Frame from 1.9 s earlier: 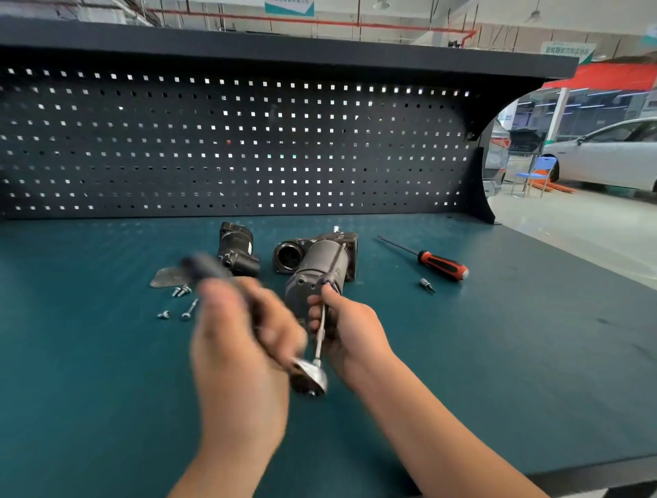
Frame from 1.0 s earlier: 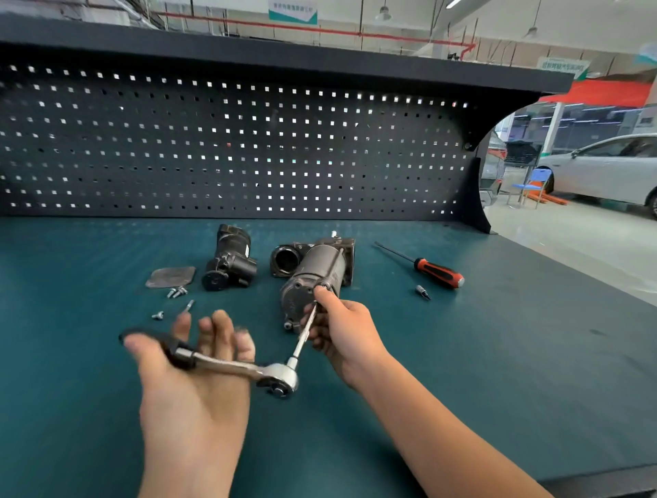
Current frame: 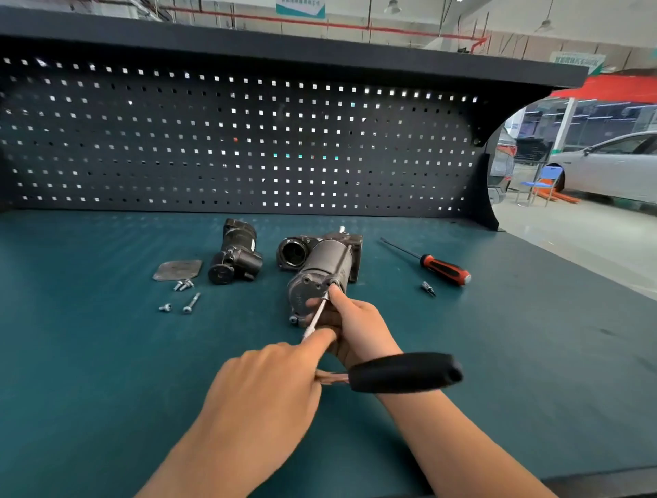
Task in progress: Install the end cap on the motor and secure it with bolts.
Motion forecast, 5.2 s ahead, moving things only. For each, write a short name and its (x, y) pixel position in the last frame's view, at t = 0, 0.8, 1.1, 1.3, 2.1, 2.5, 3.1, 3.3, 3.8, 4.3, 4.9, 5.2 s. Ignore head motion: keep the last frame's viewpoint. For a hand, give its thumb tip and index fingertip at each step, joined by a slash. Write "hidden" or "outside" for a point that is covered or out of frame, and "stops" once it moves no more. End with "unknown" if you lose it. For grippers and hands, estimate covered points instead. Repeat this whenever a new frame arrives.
ratchet wrench with black handle: (334, 378) (325, 375) (228, 329) (264, 323) (305, 355) (237, 334) (305, 351) (221, 351) (257, 330) (325, 388) (319, 391) (212, 361)
left hand: (319, 350)/(336, 308) (302, 338)/(325, 289) (307, 316)/(329, 312) (307, 354)/(349, 330) (296, 351)/(295, 346) (338, 345)/(338, 335) (323, 340)/(315, 342) (334, 342)/(344, 330) (338, 343)/(341, 336) (314, 347)/(318, 310) (297, 346)/(331, 285) (295, 333)/(312, 319)
right hand: (324, 284)/(304, 307) (322, 285)/(306, 304) (314, 285)/(300, 302) (318, 291)/(302, 306) (306, 293)/(303, 325) (310, 283)/(309, 302) (313, 286)/(310, 310) (315, 283)/(314, 311) (315, 284)/(310, 308) (320, 282)/(317, 312) (310, 279)/(310, 311) (312, 280)/(300, 301)

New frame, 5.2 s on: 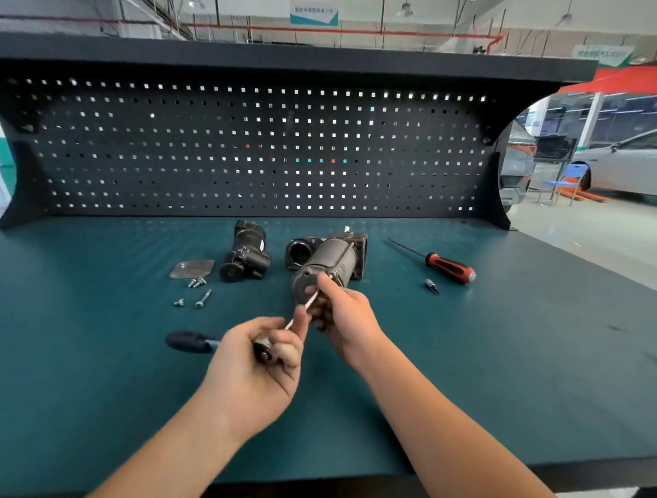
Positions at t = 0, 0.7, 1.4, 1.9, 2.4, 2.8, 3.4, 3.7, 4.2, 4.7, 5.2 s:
ratchet wrench with black handle: (217, 345) (226, 337) (235, 318) (335, 362) (281, 320) (304, 327) (330, 337) (227, 328) (335, 364) (244, 331) (318, 339)
left hand: (293, 321)/(310, 309) (294, 316)/(323, 316) (309, 314)/(326, 312) (320, 327)/(334, 297) (301, 334)/(324, 315) (320, 326)/(330, 321) (314, 310)/(325, 285) (309, 315)/(325, 309) (307, 329)/(311, 296) (320, 327)/(336, 313) (312, 315)/(338, 271)
right hand: (313, 274)/(301, 294) (313, 279)/(305, 297) (314, 278)/(306, 300) (314, 274)/(319, 302) (322, 280)/(305, 296) (318, 279)/(312, 296) (316, 274)/(318, 300) (318, 278)/(317, 295) (319, 272)/(313, 309) (319, 279)/(320, 303) (316, 273)/(318, 304)

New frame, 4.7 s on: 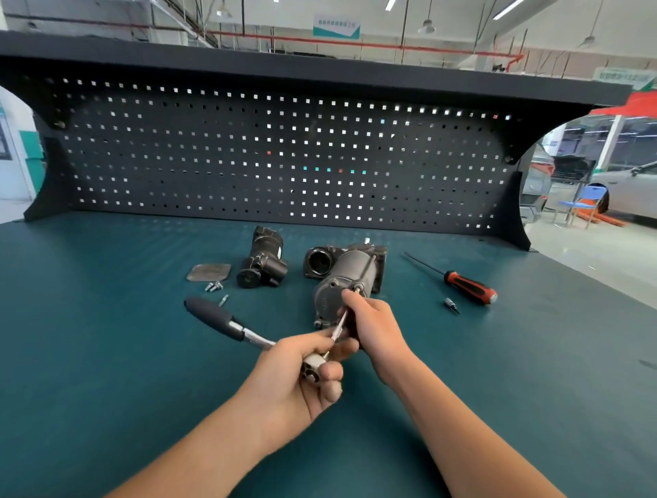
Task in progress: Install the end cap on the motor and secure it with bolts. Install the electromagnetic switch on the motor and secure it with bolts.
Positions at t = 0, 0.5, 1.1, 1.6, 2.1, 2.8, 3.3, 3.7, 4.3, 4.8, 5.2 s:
ratchet wrench with black handle: (265, 343) (340, 356) (286, 318) (267, 329) (318, 336) (276, 338) (351, 345) (338, 361) (271, 374) (180, 291) (188, 302)
left hand: (342, 344)/(359, 331) (334, 330)/(363, 287) (322, 344)/(349, 358) (332, 343)/(338, 316) (331, 360)/(367, 372) (343, 343)/(362, 307) (329, 343)/(346, 358) (337, 345)/(350, 342) (358, 380)/(351, 368) (246, 310)/(252, 301) (240, 332)/(252, 317)
right hand: (339, 293)/(340, 317) (337, 286)/(339, 319) (342, 291)/(323, 315) (340, 287)/(326, 307) (351, 290)/(328, 311) (334, 291)/(329, 317) (337, 289)/(329, 322) (345, 284)/(337, 314) (359, 287)/(353, 276) (320, 268)/(339, 268) (376, 267)/(370, 271)

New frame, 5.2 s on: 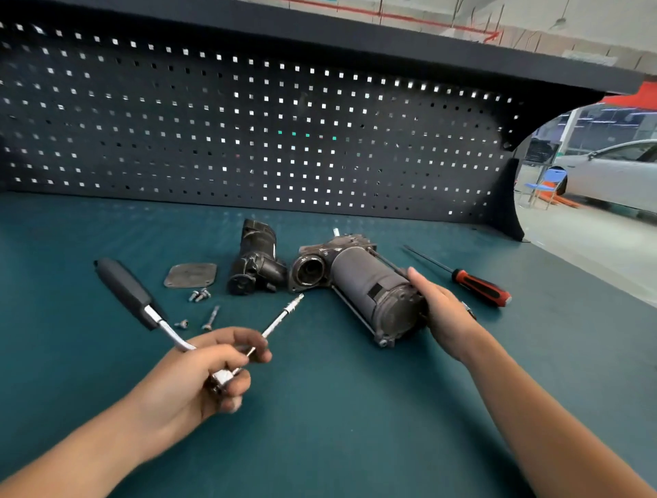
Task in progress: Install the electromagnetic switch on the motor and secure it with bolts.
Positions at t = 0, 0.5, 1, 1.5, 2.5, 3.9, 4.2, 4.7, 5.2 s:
ratchet wrench with black handle: (181, 342) (192, 349) (179, 340) (171, 324) (129, 297) (47, 388) stops
gray cylindrical starter motor: (361, 279) (360, 279) (361, 288) (317, 286) (317, 286) (370, 293) (372, 292) (378, 293) (342, 301)
black electromagnetic switch: (257, 258) (257, 258) (257, 258) (257, 258) (252, 248) (267, 284) (254, 281) stops
left hand: (245, 365)/(264, 352) (248, 371)/(271, 358) (231, 361)/(253, 347) (212, 320)/(227, 319) (148, 298)/(162, 299) (280, 312)/(284, 277) (348, 328)/(333, 296) (386, 363)/(359, 329) (363, 343)/(317, 285)
right hand: (396, 275)/(386, 277) (405, 274)/(390, 285) (412, 285)/(392, 293) (320, 248)/(326, 228) (232, 237)/(244, 229) (355, 314)/(383, 279) (361, 302)/(384, 281) (397, 289)/(386, 318) (298, 240)/(305, 240)

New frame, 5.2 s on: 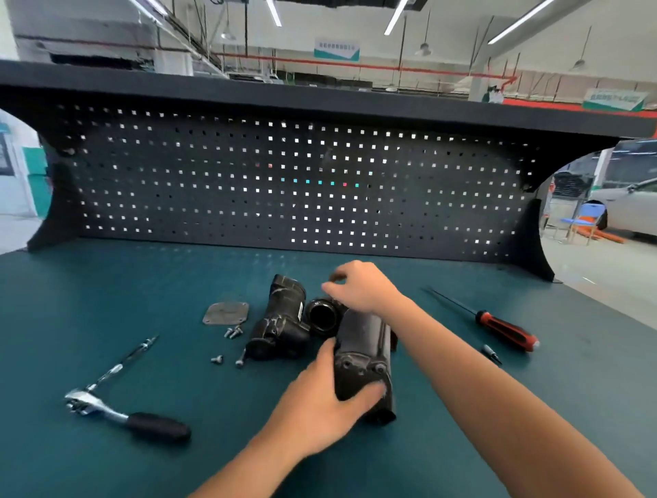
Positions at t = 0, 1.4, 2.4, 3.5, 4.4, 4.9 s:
gray cylindrical starter motor: (361, 341) (441, 350) (451, 381) (413, 369) (355, 335) (354, 334)
black electromagnetic switch: (281, 319) (281, 319) (281, 319) (281, 319) (286, 317) (264, 293)
left hand: (382, 383)/(340, 325) (430, 390)/(422, 339) (456, 453)/(412, 439) (447, 456)/(416, 427) (297, 317)/(271, 297) (256, 276)/(254, 277)
right hand: (323, 283)/(330, 282) (431, 285)/(432, 275) (446, 275)/(467, 304) (410, 380)/(403, 365) (376, 330)/(357, 341) (371, 330)/(360, 339)

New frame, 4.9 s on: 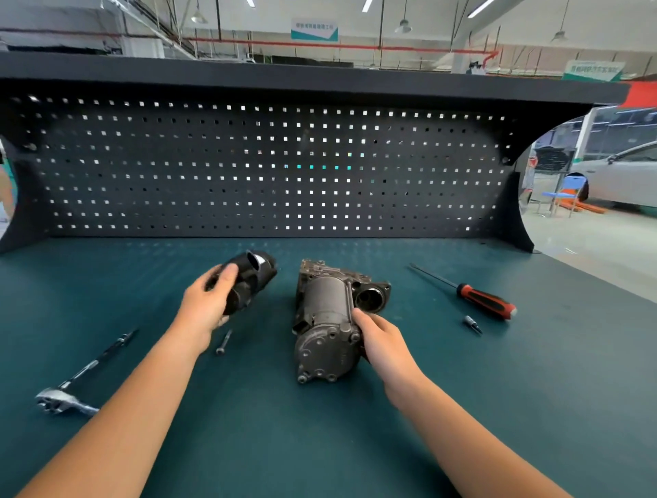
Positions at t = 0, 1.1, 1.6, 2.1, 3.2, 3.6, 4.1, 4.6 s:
black electromagnetic switch: (242, 279) (399, 339) (388, 338) (383, 332) (423, 322) (428, 311) (441, 300) (416, 317)
left hand: (232, 263)/(232, 264) (369, 324)/(356, 282) (350, 327)/(336, 294) (349, 332)/(338, 302) stops
right hand: (351, 308)/(340, 318) (385, 300)/(379, 324) (388, 297)/(406, 324) (368, 329)/(381, 334) (425, 312)/(420, 314) (450, 299)/(430, 304) (454, 287)/(415, 300) (427, 301)/(408, 312)

